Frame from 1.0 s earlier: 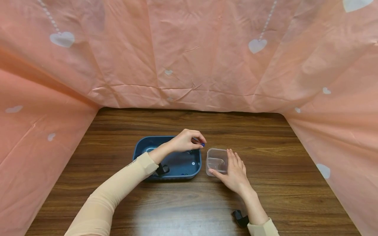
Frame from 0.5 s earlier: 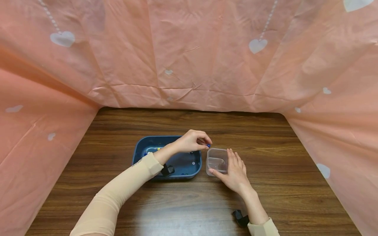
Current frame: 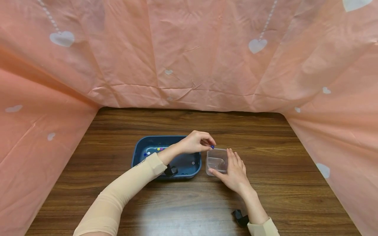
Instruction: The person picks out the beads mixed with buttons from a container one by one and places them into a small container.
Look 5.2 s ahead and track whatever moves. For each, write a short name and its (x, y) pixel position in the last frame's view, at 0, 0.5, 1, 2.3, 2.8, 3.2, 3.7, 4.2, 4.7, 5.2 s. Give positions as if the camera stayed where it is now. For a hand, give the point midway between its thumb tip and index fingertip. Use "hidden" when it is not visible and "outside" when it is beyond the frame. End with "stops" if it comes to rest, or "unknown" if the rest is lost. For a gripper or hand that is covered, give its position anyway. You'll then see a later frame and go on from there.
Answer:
blue bead: (213, 147) (216, 148) (219, 149) (216, 159) stops
left hand: (217, 148) (219, 149) (223, 150) (226, 149) (226, 148) (226, 148) (225, 147) (223, 145) (219, 144) (213, 142)

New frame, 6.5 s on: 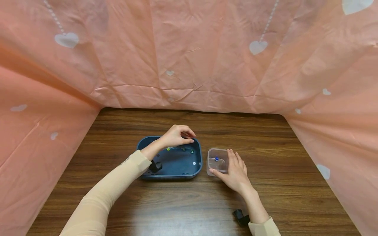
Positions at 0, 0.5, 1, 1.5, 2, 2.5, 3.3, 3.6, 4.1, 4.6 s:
left hand: (198, 140) (195, 140) (191, 142) (191, 144) (191, 146) (191, 148) (191, 150) stops

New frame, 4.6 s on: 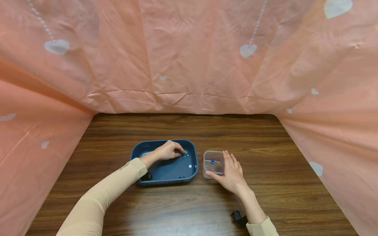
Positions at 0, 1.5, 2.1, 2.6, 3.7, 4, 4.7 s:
clear green glass bead: (181, 153) (183, 153) (183, 151) (184, 147) (194, 144) (198, 145) (206, 149)
left hand: (186, 154) (187, 153) (187, 150) (189, 146) (200, 143) (203, 144) (211, 148)

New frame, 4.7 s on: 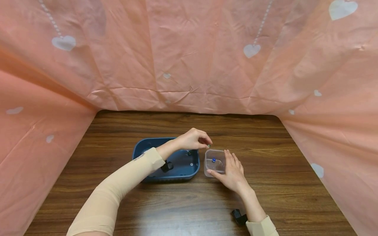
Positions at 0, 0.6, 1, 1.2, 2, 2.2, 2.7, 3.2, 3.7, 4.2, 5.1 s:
clear green glass bead: (210, 146) (211, 150) (215, 150) (217, 149) (216, 166) stops
left hand: (213, 146) (217, 151) (219, 151) (219, 151) (221, 151) (221, 151) (221, 151) (221, 150) (219, 149) (216, 147) (209, 145)

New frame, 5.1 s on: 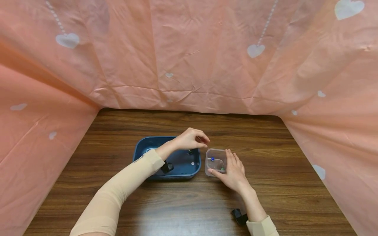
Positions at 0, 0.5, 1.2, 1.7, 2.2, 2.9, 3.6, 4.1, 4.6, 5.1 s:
left hand: (211, 145) (207, 143) (204, 142) (202, 143) (199, 144) (196, 146) (196, 148) stops

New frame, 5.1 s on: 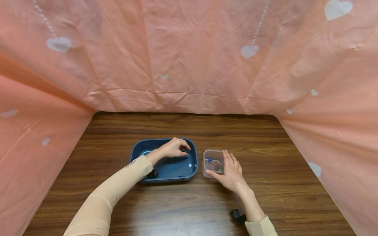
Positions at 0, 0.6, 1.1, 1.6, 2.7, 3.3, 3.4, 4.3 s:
dark green glass bead: (188, 153) (188, 153) (188, 154) (188, 153) (188, 154) (188, 149) (188, 149) (197, 145)
left hand: (193, 153) (194, 154) (194, 154) (193, 154) (193, 153) (193, 149) (193, 148) (202, 145)

